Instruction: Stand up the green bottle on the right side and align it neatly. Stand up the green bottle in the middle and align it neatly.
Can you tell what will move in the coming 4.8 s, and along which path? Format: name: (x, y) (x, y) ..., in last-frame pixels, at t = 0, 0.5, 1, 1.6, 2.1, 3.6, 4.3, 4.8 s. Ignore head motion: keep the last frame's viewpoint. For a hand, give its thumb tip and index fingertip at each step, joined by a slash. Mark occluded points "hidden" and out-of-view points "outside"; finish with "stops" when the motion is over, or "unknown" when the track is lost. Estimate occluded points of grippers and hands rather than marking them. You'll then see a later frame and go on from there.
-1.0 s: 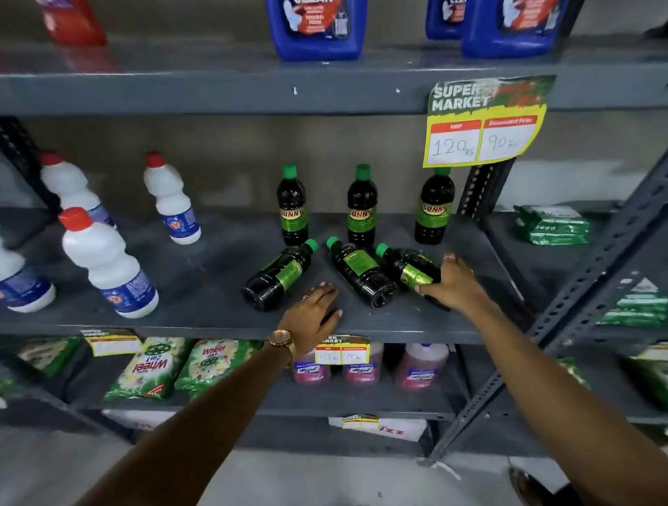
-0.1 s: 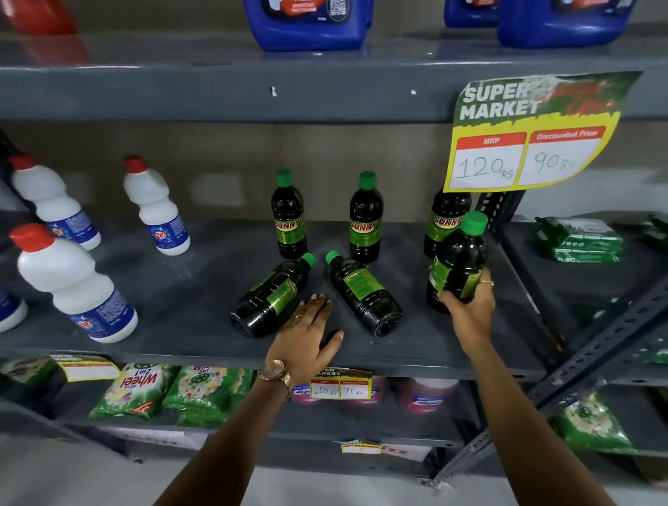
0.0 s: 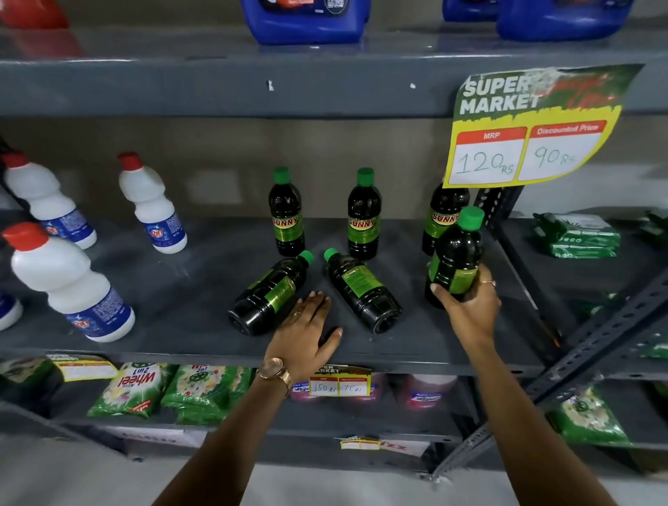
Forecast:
dark Sunny bottle with green cap and label: (455, 260) (461, 256) (460, 257) (477, 311) (477, 312) (485, 312) stops
dark Sunny bottle with green cap and label: (361, 289) (361, 289) (361, 289) (361, 289) (361, 289) (363, 256) (370, 261) (382, 301)
left hand: (339, 329)/(326, 294) (340, 329)/(326, 295) (340, 329)/(326, 296) (342, 328)/(327, 296) (341, 328)/(326, 298) (228, 296)/(221, 274) (228, 297)/(223, 276) (230, 298)/(224, 278)
right hand: (433, 289)/(464, 262) (418, 280)/(472, 267) (423, 284)/(461, 272) (436, 342)/(477, 325) (435, 346)/(483, 324) (329, 274)/(370, 264) (339, 294)/(370, 274) (350, 347)/(377, 326)

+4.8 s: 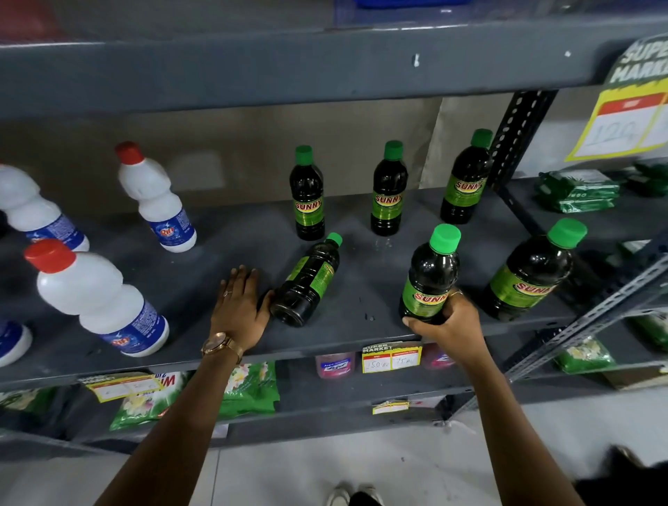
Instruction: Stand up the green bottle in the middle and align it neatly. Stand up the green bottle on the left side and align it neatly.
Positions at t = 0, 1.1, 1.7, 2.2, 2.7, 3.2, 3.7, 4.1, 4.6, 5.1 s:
dark Sunny bottle with green cap and label: (307, 281) (310, 281) (324, 235) (319, 240) (319, 241) (320, 294) (315, 292) stops
left hand: (270, 291)/(252, 272) (259, 298)/(251, 272) (259, 296)/(252, 270) (258, 296)/(251, 269) (260, 297)/(251, 270) (263, 298)/(253, 273) (335, 347)/(307, 303) (342, 346)/(313, 307) (345, 348)/(320, 315) (441, 379)/(384, 332)
right hand: (404, 324)/(423, 299) (290, 267)/(315, 281) (304, 270)/(331, 234) (299, 278)/(319, 251) (305, 284)/(322, 254) (307, 346)/(323, 310) (405, 338)/(435, 288) (414, 341)/(429, 303) (409, 336)/(424, 296) (519, 324)/(559, 301)

